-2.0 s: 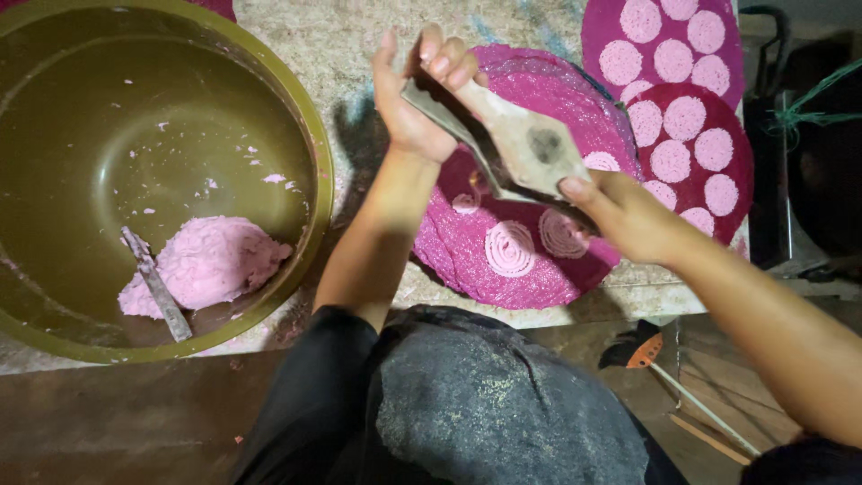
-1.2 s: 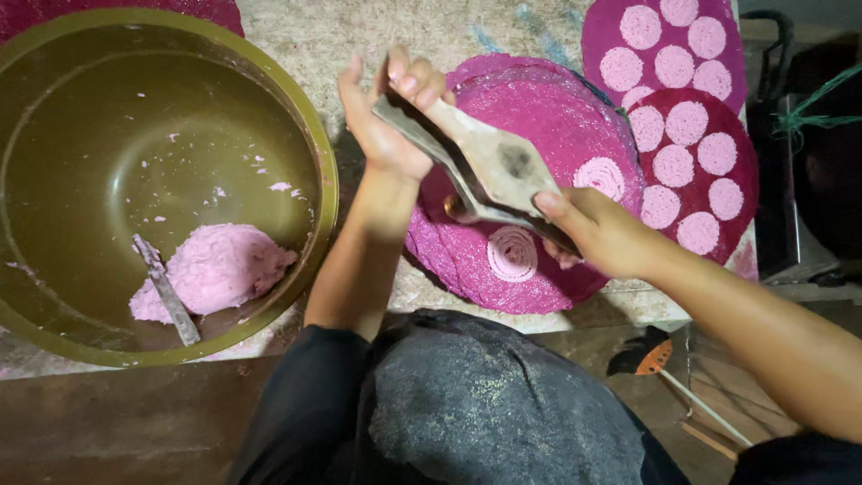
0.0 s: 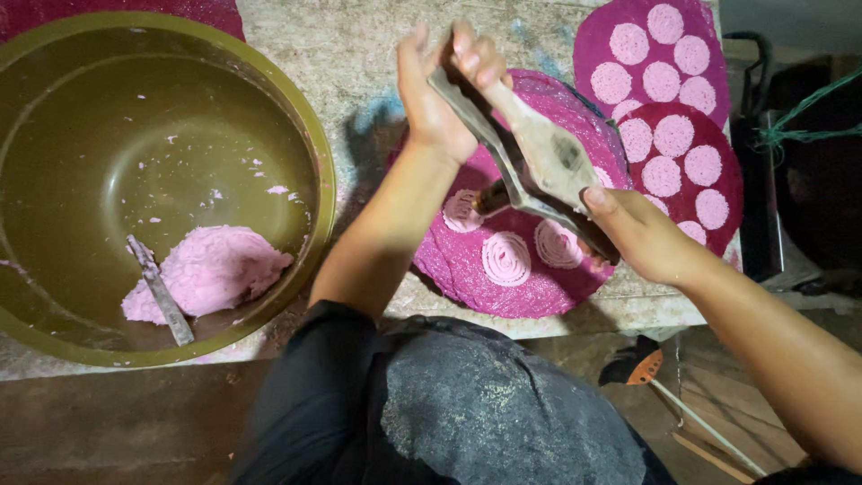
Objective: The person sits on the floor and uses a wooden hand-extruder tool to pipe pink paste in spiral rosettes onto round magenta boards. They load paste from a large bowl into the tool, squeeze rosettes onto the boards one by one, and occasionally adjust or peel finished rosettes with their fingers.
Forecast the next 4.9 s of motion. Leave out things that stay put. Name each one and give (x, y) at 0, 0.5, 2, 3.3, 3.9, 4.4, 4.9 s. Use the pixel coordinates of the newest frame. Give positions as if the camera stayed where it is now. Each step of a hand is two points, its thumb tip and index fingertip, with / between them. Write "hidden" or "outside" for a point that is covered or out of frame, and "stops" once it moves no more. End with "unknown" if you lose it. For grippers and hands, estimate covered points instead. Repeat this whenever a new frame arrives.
wooden hand-extruder press: (539, 168) (526, 152) (693, 281) (662, 267) (661, 268) (655, 260) (663, 255)
left hand: (420, 29)/(456, 58) outside/(424, 7) (625, 385)/(633, 370) (619, 367)/(667, 348) (628, 349)/(622, 342) (609, 349)/(650, 342) (480, 226)/(479, 181)
right hand: (591, 191)/(588, 237) (599, 179)/(574, 233) (644, 318)/(611, 366) (618, 307)/(604, 368) (620, 305)/(597, 354) (617, 297)/(591, 350) (663, 299)/(606, 323)

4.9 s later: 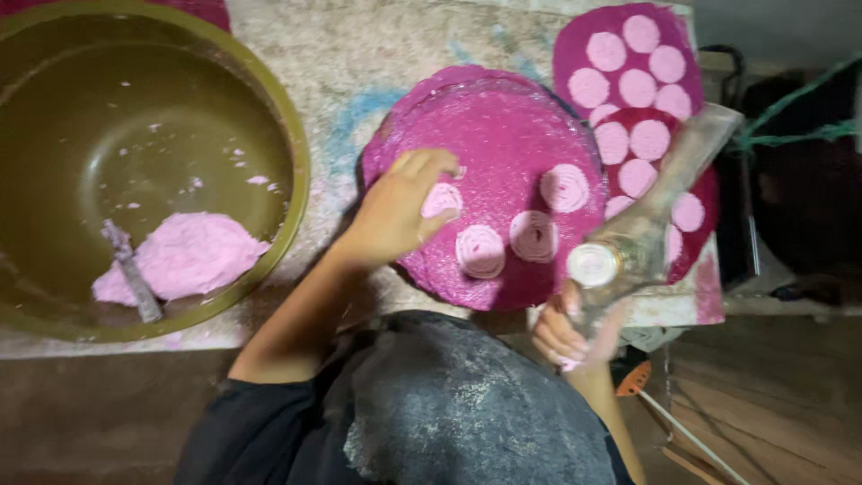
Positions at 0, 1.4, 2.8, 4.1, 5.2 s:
wooden hand-extruder press: (630, 245) (571, 196) (482, 156) (541, 118) (546, 145)
left hand: (454, 216)/(452, 171) (353, 198)/(347, 121) (361, 67)/(400, 92) (451, 198)/(458, 141) (258, 252)/(206, 179)
right hand: (632, 290)/(576, 313) (632, 230)/(537, 252) (524, 175)/(542, 207) (561, 150)/(549, 170) (552, 200)/(545, 209)

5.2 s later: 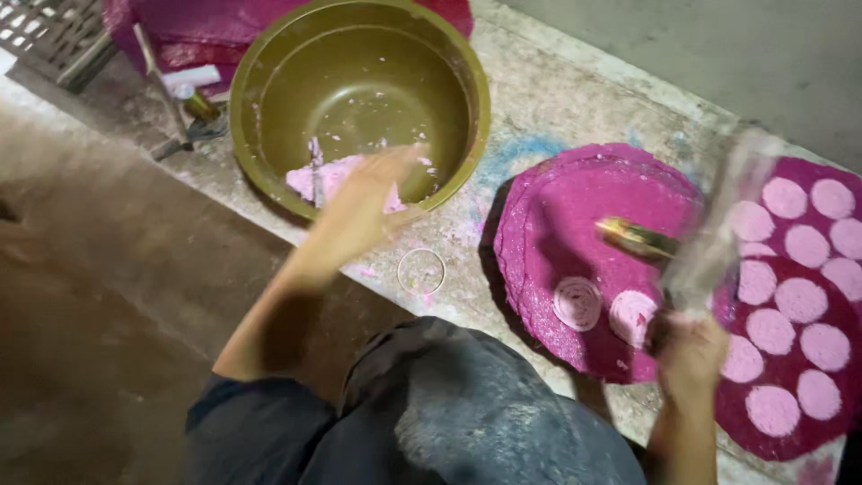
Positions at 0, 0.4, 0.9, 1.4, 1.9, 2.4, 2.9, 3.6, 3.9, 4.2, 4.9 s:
wooden hand-extruder press: (698, 253) (535, 365) (519, 257) (603, 312) (600, 314) (592, 287) (615, 326) (354, 155) (220, 125) (254, 120) (268, 124)
flat metal spatula: (317, 175) (317, 175) (317, 175) (317, 175) (317, 175) (317, 175) (317, 175) (317, 175) (317, 175) (327, 185) (351, 208)
left hand: (422, 214)/(422, 146) (527, 372)/(592, 327) (488, 241)/(523, 232) (557, 351)/(576, 348) (549, 354)/(564, 347) (590, 288)/(613, 221) (605, 308)/(639, 254) (382, 221)/(404, 204) (261, 168)/(256, 137) (285, 141)/(264, 103) (302, 128)/(253, 87)
right hand: (681, 304)/(667, 311) (593, 399)/(619, 327) (693, 370)/(706, 360) (698, 389)/(756, 345) (653, 381)/(670, 367) outside outside (718, 364)/(747, 335) (387, 189)/(376, 168) (362, 183)/(361, 177) (384, 244)/(366, 216)

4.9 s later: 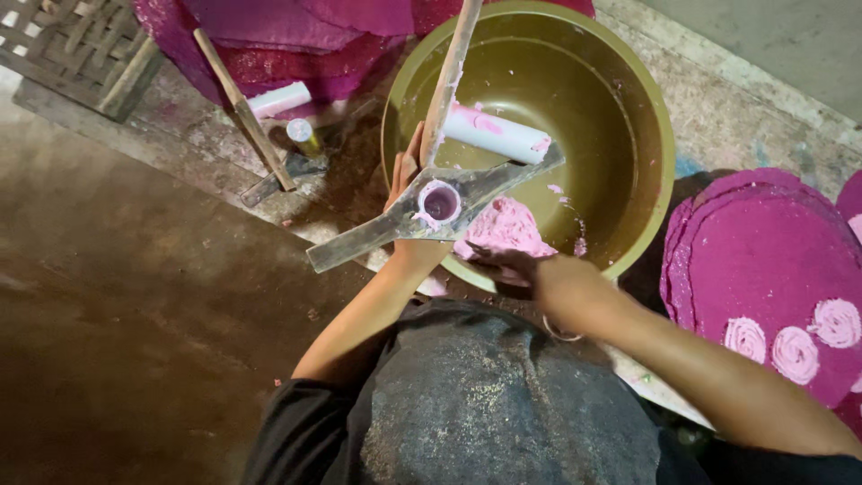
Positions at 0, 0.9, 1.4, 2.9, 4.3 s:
wooden hand-extruder press: (438, 182) (424, 151) (496, 179) (470, 142) (451, 92)
flat metal spatula: (509, 260) (553, 270) hidden (565, 168) (524, 191)
left hand: (472, 183)/(427, 142) (458, 169)/(435, 143) (512, 201)/(513, 145) (491, 171)/(475, 111) (475, 106)/(480, 83)
right hand: (543, 296)/(505, 259) (597, 294)/(576, 269) (565, 220)/(555, 192) (687, 204)/(643, 163) (547, 219)/(538, 193)

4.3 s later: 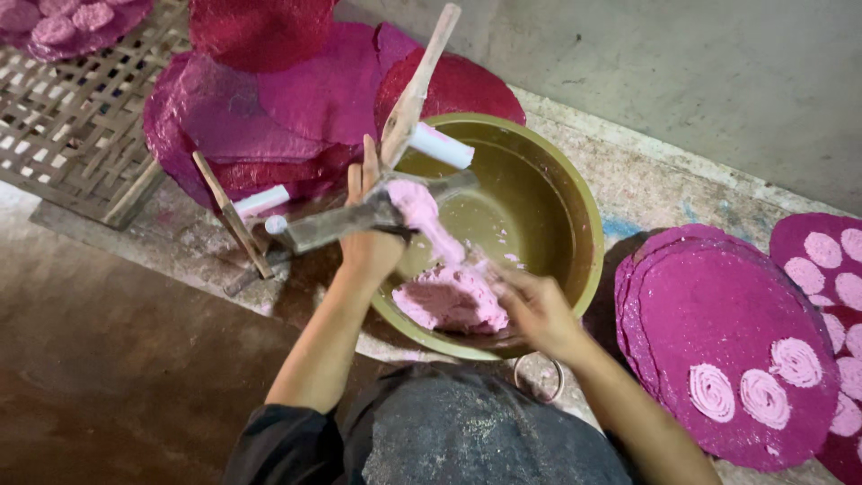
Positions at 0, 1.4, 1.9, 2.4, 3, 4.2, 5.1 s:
wooden hand-extruder press: (397, 189) (749, 408) (837, 401) (758, 354) (761, 341) (792, 345) (817, 363)
flat metal spatula: (471, 263) (450, 301) stops
left hand: (419, 197)/(419, 180) (717, 437)/(743, 397) (771, 310)/outside (684, 262)/(704, 247) (672, 230)/(692, 234) (692, 231)/(720, 237) (726, 234)/(761, 244)
right hand: (495, 286)/(486, 264) (790, 456)/(859, 425) outside/(783, 439) (814, 394)/(751, 403) (820, 381)/(760, 404) (861, 383)/(802, 423) outside/(810, 405)

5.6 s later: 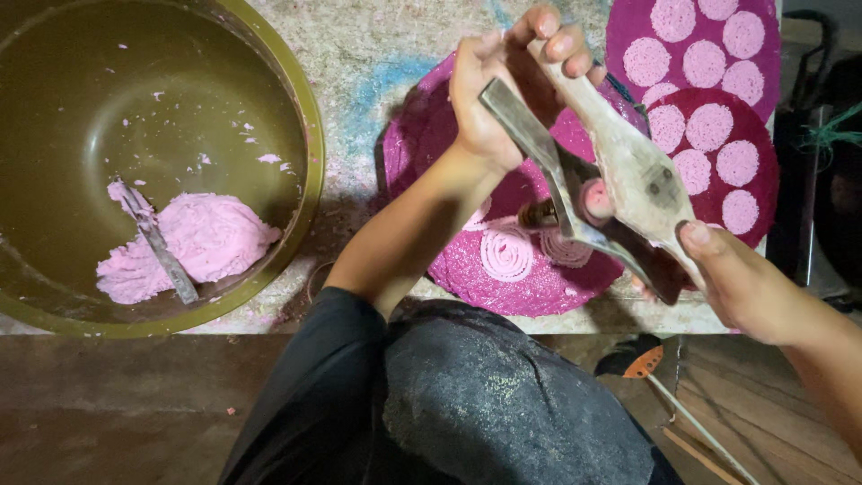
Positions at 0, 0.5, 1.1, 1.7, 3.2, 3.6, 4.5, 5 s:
wooden hand-extruder press: (617, 191) (572, 140) (580, 105) (643, 163) (752, 232) (742, 233) (586, 218) (526, 188)
round magenta board: (519, 186) (519, 186) (519, 186) (519, 186) (523, 175) (517, 171) (546, 183) (546, 183)
left hand: (492, 37)/(539, 41) (481, 14)/(530, 28) (467, 137)/(471, 125) (437, 198)/(443, 187) (419, 205)/(421, 181) (416, 134)/(424, 123) (424, 130)/(478, 90) (401, 81)/(431, 94)
right hand: (694, 232)/(632, 228) (630, 177)/(574, 201) (639, 152)/(576, 170) (694, 236)/(623, 189) (778, 309)/(698, 264) (766, 313)/(681, 257) (659, 276)/(576, 282) (577, 221)/(562, 240)

